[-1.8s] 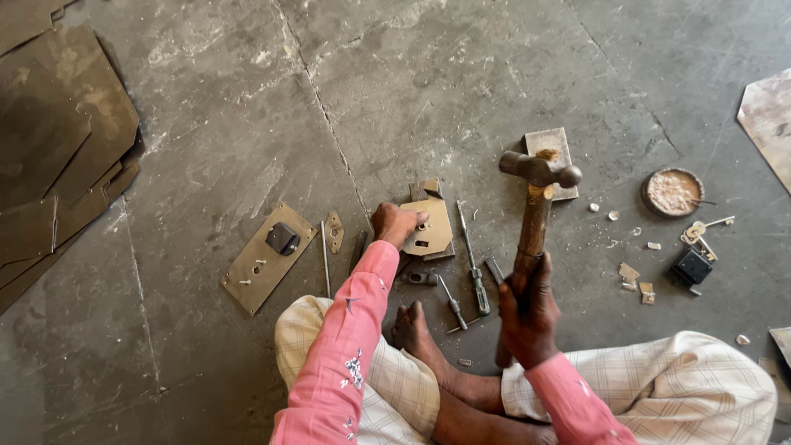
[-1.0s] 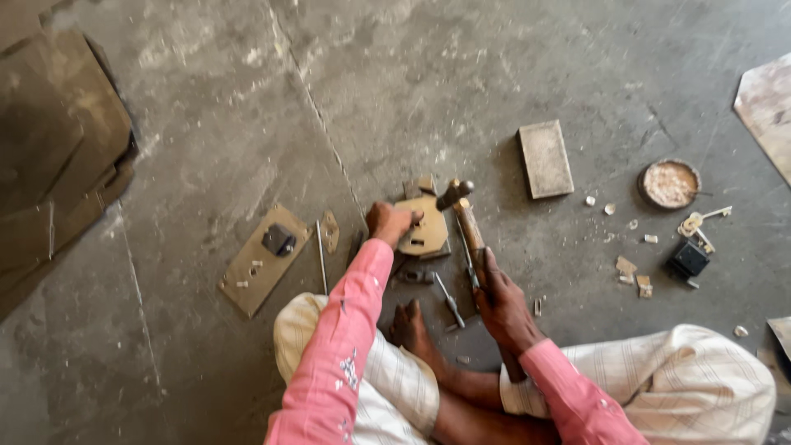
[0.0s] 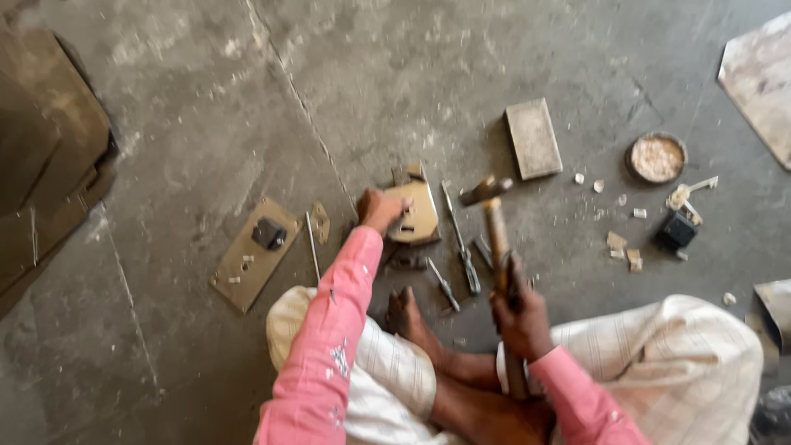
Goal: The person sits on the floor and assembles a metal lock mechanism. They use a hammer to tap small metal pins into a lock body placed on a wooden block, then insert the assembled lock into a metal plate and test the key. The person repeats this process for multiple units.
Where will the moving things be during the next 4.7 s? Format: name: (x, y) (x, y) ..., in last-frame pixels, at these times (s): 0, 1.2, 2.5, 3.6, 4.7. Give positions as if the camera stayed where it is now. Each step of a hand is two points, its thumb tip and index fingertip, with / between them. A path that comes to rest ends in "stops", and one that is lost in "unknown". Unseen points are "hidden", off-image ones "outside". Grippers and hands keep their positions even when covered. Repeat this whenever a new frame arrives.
ball-peen hammer with wooden handle: (501, 253) (525, 285) (487, 231) (524, 243) (526, 252)
small octagonal lock plate with bent tab: (412, 211) (414, 202) (411, 210) (369, 232) (415, 239)
brownish square anvil block: (409, 177) (409, 177) (409, 177) (418, 194) (407, 246)
left hand: (409, 201)/(384, 202) (411, 194)/(390, 198) (410, 194)/(383, 190) (359, 227)/(363, 221) (414, 224)/(415, 218)
right hand: (495, 297)/(514, 258) (503, 300)/(539, 262) (480, 270)/(497, 230) (439, 223)/(470, 193) (524, 276)/(543, 243)

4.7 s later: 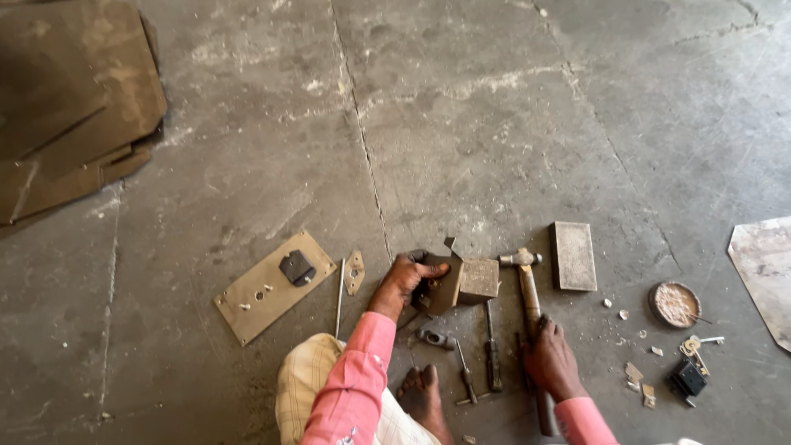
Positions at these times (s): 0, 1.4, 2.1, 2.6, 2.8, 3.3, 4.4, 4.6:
ball-peen hammer with wooden handle: (534, 319) (523, 306) (521, 309) (524, 317) (526, 316) (545, 285) (553, 307) (523, 297)
small octagonal lock plate with bent tab: (442, 283) (456, 285) (453, 263) (450, 268) (451, 276) (479, 287) (443, 278) (442, 275)
left hand: (447, 268)/(444, 263) (457, 258)/(455, 256) (455, 253)/(456, 252) (451, 255)/(452, 254) (453, 252)/(455, 249) (484, 320)/(482, 294) (450, 264)/(446, 255) (450, 266)/(445, 255)
right hand: (526, 341)/(548, 314) (543, 355)/(540, 302) (550, 365)/(549, 314) (547, 371)/(547, 323) (547, 363)/(542, 313) (503, 324)/(524, 307) (556, 361)/(571, 314) (544, 342)/(531, 299)

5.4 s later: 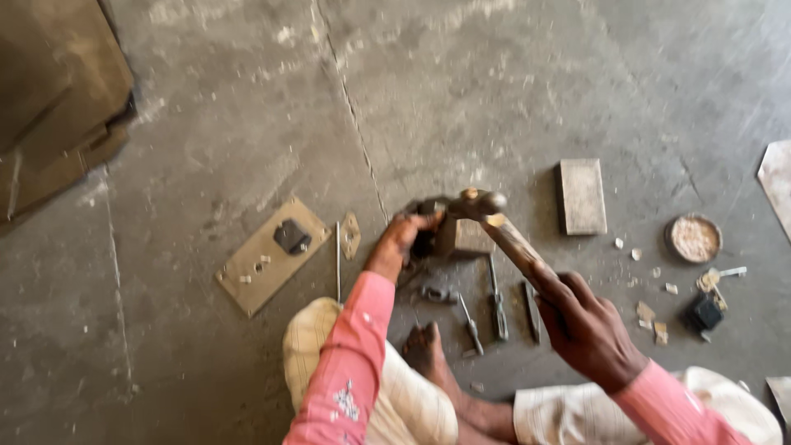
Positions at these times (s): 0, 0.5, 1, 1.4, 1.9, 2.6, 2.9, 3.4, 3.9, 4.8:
ball-peen hammer with wooden handle: (528, 260) (523, 275) (523, 271) (524, 261) (588, 347) (584, 341) (578, 340) (576, 346) (571, 380) (571, 380)
small octagonal lock plate with bent tab: (434, 227) (434, 240) (436, 245) (433, 241) (259, 270) (266, 264) (256, 260) (233, 240) (443, 391) outside
rectangular metal plate with black lock body: (273, 256) (273, 256) (273, 256) (273, 256) (273, 256) (273, 256) (256, 270) (240, 264) outside outside
left hand: (441, 217)/(441, 222) (438, 214)/(438, 214) (440, 224)/(438, 219) (440, 235)/(440, 235) (247, 282)/(247, 278) (250, 288)/(240, 303) (242, 272)/(241, 275) (216, 261)/(222, 254) (398, 344)/(409, 329) (449, 423)/(452, 402)
right hand: (542, 304)/(536, 262) (541, 317)/(533, 273) (536, 311)/(528, 267) (536, 299)/(531, 262) (573, 374)/(579, 348) (577, 359)/(589, 335) (571, 360)/(583, 335) (568, 367)/(579, 339) (509, 415)/(496, 384) outside

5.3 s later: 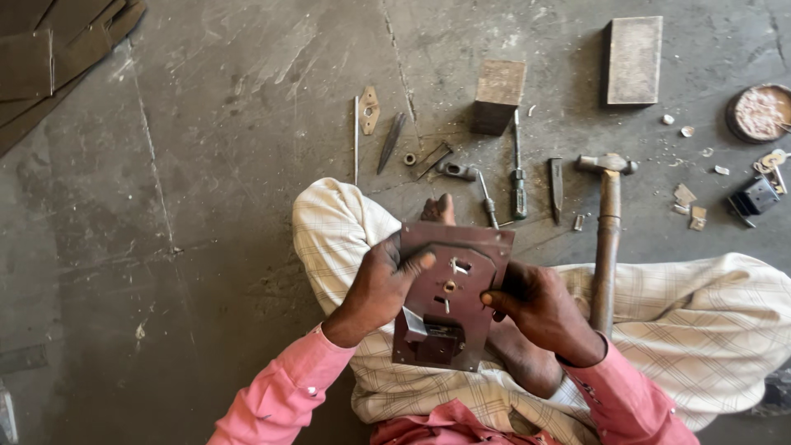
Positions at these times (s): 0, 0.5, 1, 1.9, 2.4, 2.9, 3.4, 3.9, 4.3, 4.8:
small octagonal lock plate with bent tab: (450, 288) (453, 302) (450, 302) (435, 273) hidden hidden hidden (497, 244) stops
rectangular metal plate with black lock body: (450, 299) (446, 304) (444, 304) (418, 279) (514, 274) (516, 273) (520, 272) (492, 263) (497, 261) (502, 256)
left hand: (435, 261)/(442, 239) (431, 290)/(437, 260) (431, 281)/(439, 262) (413, 255)/(418, 242) (449, 230)/(445, 198) (460, 225)/(464, 243) (468, 224)/(461, 204) (451, 221)/(466, 225) (471, 232)/(477, 208) (475, 233)/(478, 206)
right hand: (486, 298)/(493, 296) (491, 297)/(492, 296) (487, 304)/(490, 297) (472, 299)/(492, 257) (559, 312)/(547, 259) (563, 308)/(550, 253) (550, 312)/(553, 265) (476, 311)/(506, 270) (536, 257)/(540, 260) (540, 253)/(547, 264)

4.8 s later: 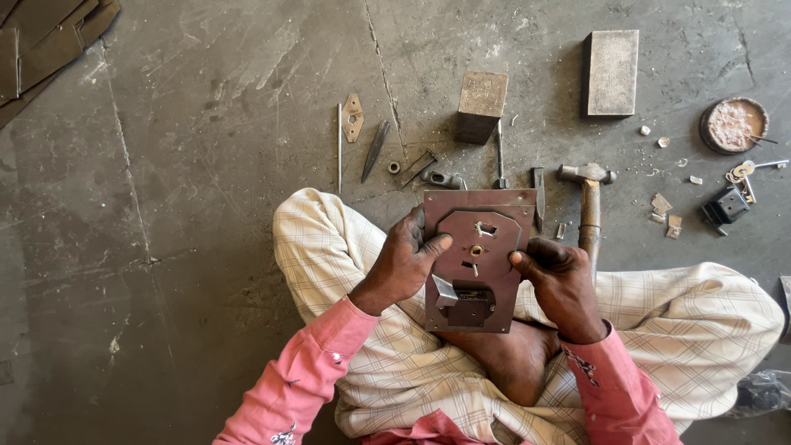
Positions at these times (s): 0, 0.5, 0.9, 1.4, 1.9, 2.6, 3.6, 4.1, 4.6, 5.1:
small octagonal lock plate with bent tab: (476, 251) (477, 253) (479, 253) (479, 251) (479, 249) (482, 241) (499, 231) (558, 238) (595, 225) (509, 132)
rectangular metal plate with black lock body: (475, 262) (477, 263) (479, 262) (481, 260) (481, 260) (474, 257) (664, 156) (684, 145) stops
flat steel chisel: (539, 198) (539, 198) (539, 198) (539, 198) (539, 198) (539, 198) (539, 198) (539, 198) (532, 180) (400, 118)
left hand: (450, 239)/(453, 212) (451, 243)/(455, 215) (454, 244)/(458, 215) (453, 237)/(456, 213) (453, 236)/(455, 211) (461, 231)/(467, 193) (482, 207)/(480, 191) (541, 210)/(536, 198) (539, 190)/(529, 188) (412, 126)/(401, 108)
right hand: (513, 259)/(519, 268) (515, 258)/(512, 253) (517, 256)/(513, 251) (515, 258)/(519, 263) (516, 255)/(519, 261) (520, 250)/(519, 244) (705, 175)/(709, 164) (608, 205)/(600, 195) (602, 228)/(613, 201) (487, 165)/(474, 141)

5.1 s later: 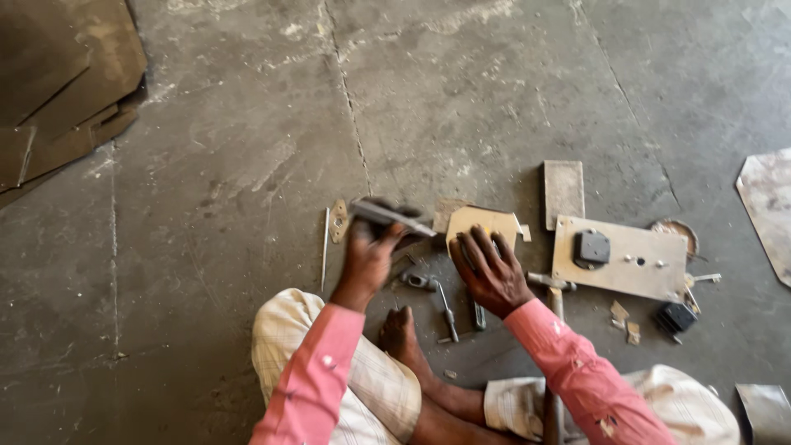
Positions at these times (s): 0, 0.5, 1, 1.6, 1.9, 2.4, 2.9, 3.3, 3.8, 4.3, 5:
ball-peen hammer with wooden handle: (556, 324) (532, 337) (585, 314) (556, 259) (763, 322) (769, 325) (678, 226) (726, 257) (553, 271) (607, 242) (553, 308)
flat steel chisel: (393, 218) (451, 188) (458, 192) (457, 205) (461, 199) (459, 200) (461, 206) (461, 203) (458, 203) (447, 181) (516, 322)
left hand: (401, 223)/(391, 208) (462, 199)/(457, 184) (467, 199)/(464, 179) (469, 212)/(469, 191) (468, 204)/(463, 194) (468, 203)/(463, 191) (468, 208)/(464, 193) (469, 203)/(466, 187) (468, 200)/(469, 179) (464, 185)/(456, 178) (484, 183)/(485, 173)
right hand: (464, 259)/(453, 238) (506, 272)/(514, 261) (584, 371)/(602, 333) (593, 317)/(610, 303) (648, 285)/(655, 292) (623, 280)/(639, 287) (589, 273)/(600, 282) (577, 271)/(582, 267) (586, 279)/(599, 275) (557, 258)/(571, 241) (526, 309)/(532, 293)

